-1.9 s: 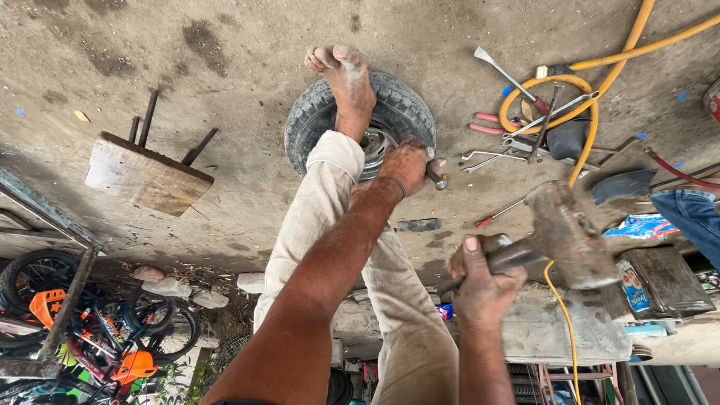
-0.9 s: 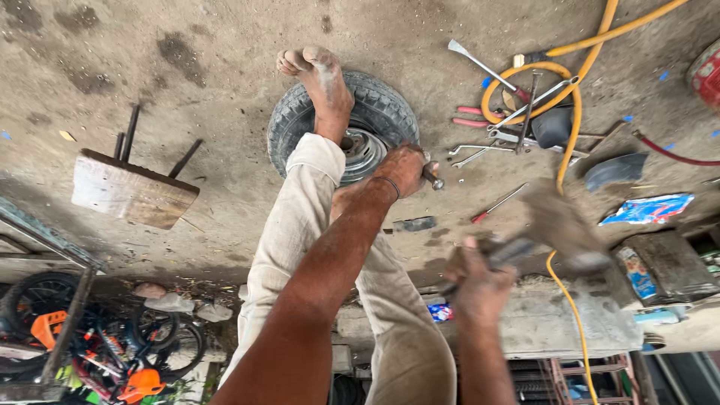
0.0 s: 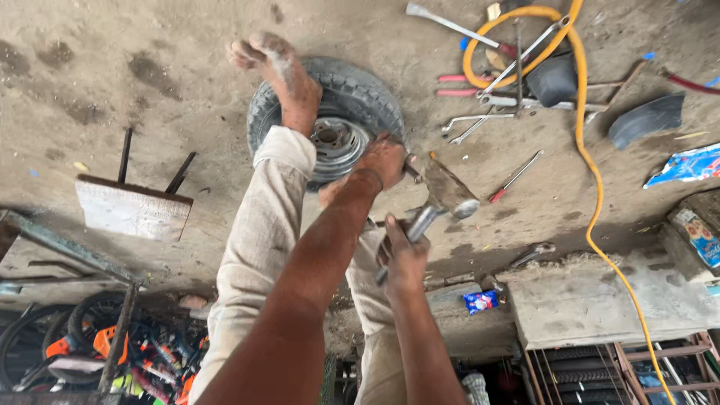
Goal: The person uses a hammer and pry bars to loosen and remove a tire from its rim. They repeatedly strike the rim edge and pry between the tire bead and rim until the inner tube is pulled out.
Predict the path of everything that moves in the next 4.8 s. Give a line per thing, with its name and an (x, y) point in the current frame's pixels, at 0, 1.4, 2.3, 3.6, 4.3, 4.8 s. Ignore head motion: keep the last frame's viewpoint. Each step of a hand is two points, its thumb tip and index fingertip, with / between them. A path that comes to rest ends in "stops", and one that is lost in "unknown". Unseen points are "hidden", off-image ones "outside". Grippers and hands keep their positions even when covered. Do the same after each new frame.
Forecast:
sledge hammer with steel handle: (435, 205) (519, 238) (483, 221) (491, 286) (437, 261) (438, 257)
steel bead chisel: (409, 169) (393, 194) (400, 186) (390, 200) (366, 205) (367, 209)
left hand: (409, 161)/(401, 155) (396, 185)/(382, 175) (401, 177)/(395, 169) (396, 199)/(384, 193) (366, 195)/(374, 178) (376, 196)/(371, 186)
right hand: (394, 213)/(401, 232) (441, 245)/(441, 258) (414, 222)/(410, 238) (413, 249)/(402, 261) (370, 236)/(366, 248) (366, 237)/(362, 249)

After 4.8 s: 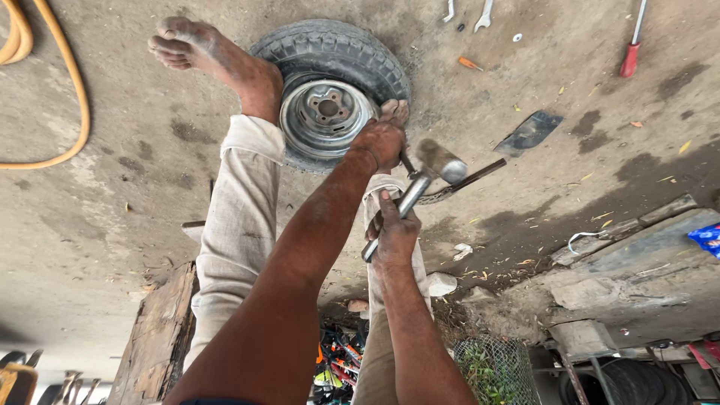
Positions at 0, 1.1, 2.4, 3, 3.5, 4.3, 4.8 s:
sledge hammer with steel handle: (425, 180) (440, 169) (296, 146) (500, 139) (573, 82) stops
steel bead chisel: (406, 163) (306, 103) hidden (237, 92) (261, 128) (459, 176) (459, 176)
small tire on white rim: (327, 99) (327, 99) (327, 99) (327, 99) (327, 99) (327, 99) (314, 118)
left hand: (407, 144)/(401, 135) (330, 89)/(317, 88) (311, 81)/(302, 85) (263, 89)/(266, 100) (271, 152)/(273, 164) (310, 192)/(303, 183) unknown
right hand: (386, 194)/(387, 209) (379, 189)/(383, 207) (303, 181)/(319, 168) (478, 186)/(477, 190) (338, 224)/(353, 204) (334, 274)/(331, 268) (308, 283)/(310, 290)

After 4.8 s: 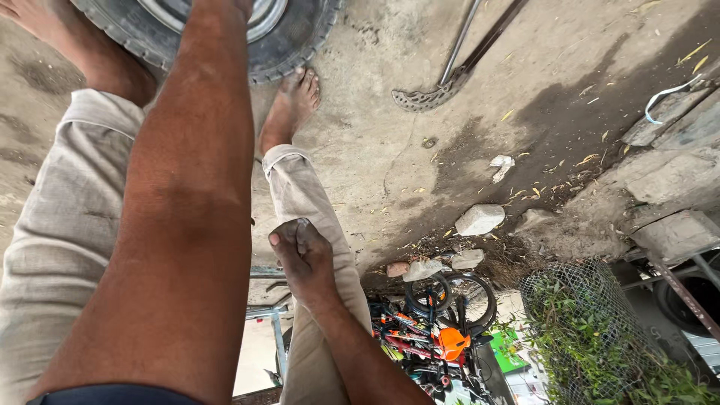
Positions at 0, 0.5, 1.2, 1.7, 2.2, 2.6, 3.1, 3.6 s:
right hand: (276, 236)/(283, 246) (233, 223)/(243, 228) (167, 35)/(186, 47) outside outside outside outside outside

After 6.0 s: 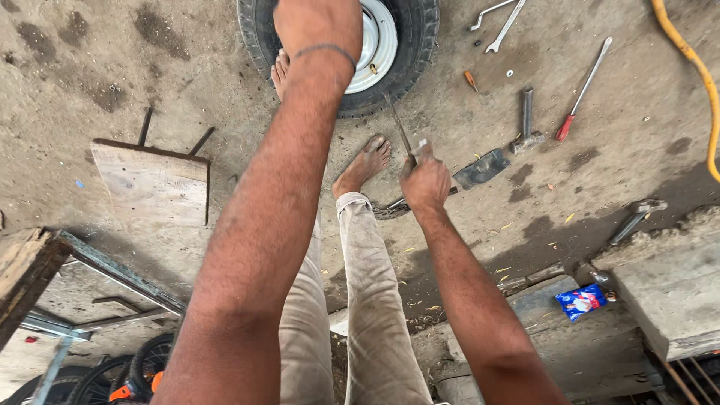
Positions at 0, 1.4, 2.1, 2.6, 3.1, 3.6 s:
red-handled pry bar: hidden (317, 81) (341, 86) (333, 89) (328, 89) (321, 79)
dark steel tire lever: (402, 135) (394, 80) (401, 62) (371, 87) (362, 93) (400, 83)
left hand: outside/(335, 5) (330, 140)/(321, 134) (349, 122)/(344, 120) (342, 133)/(330, 121) (344, 128)/(327, 116) (340, 113)/(330, 131)
right hand: (409, 159)/(423, 150) (400, 123)/(404, 130) (418, 93)/(411, 101) (368, 134)/(362, 135) (347, 120)/(340, 116) (409, 106)/(418, 99)

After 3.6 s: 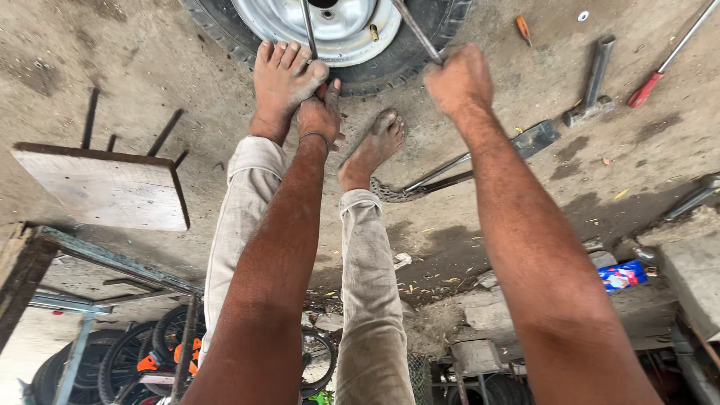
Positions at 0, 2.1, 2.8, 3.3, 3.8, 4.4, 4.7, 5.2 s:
red-handled pry bar: (311, 34) outside (299, 5) outside outside stops
dark steel tire lever: (421, 34) outside (354, 54) (449, 53) (485, 29) (465, 31) (394, 90) (325, 56)
left hand: (339, 81)/(329, 104) outside (293, 54)/(288, 43) (344, 61)/(341, 40) (553, 50)/(551, 43) (482, 79)/(506, 54) (398, 62)/(402, 57) (339, 81)/(338, 39)

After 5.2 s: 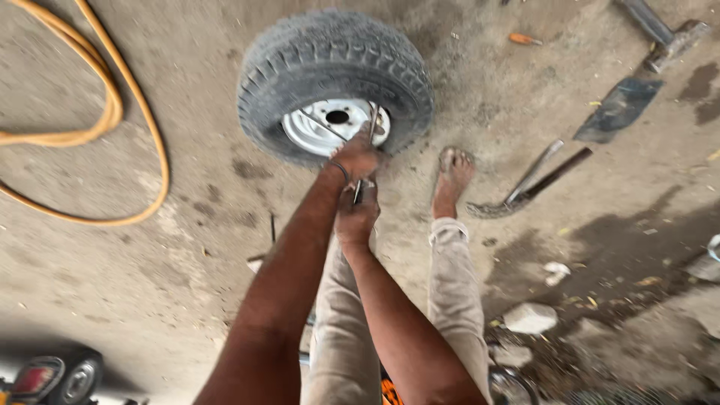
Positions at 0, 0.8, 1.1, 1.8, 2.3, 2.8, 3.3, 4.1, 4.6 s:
red-handled pry bar: (326, 127) (335, 123) (341, 125) (360, 130) (360, 130) (360, 130) (360, 130) (360, 130) (343, 138)
dark steel tire lever: (367, 152) (406, 131) (438, 151) (442, 148) (431, 132) (449, 108) (449, 108) (356, 120) (435, 139)
left hand: (385, 159)/(378, 131) (373, 155)/(365, 146) (373, 155)/(372, 146) (449, 166)/(447, 141) (467, 162)/(468, 141) (484, 136)/(485, 108) (476, 115)/(473, 113) (341, 128)/(329, 127) (330, 108)/(334, 115)
right hand: (343, 168)/(350, 168) (420, 147)/(429, 151) (455, 170)/(467, 169) (473, 171)/(477, 166) (478, 161)/(482, 160) (507, 79)/(507, 83) (516, 60)/(502, 61) (297, 149)/(295, 151) (463, 147)/(477, 143)

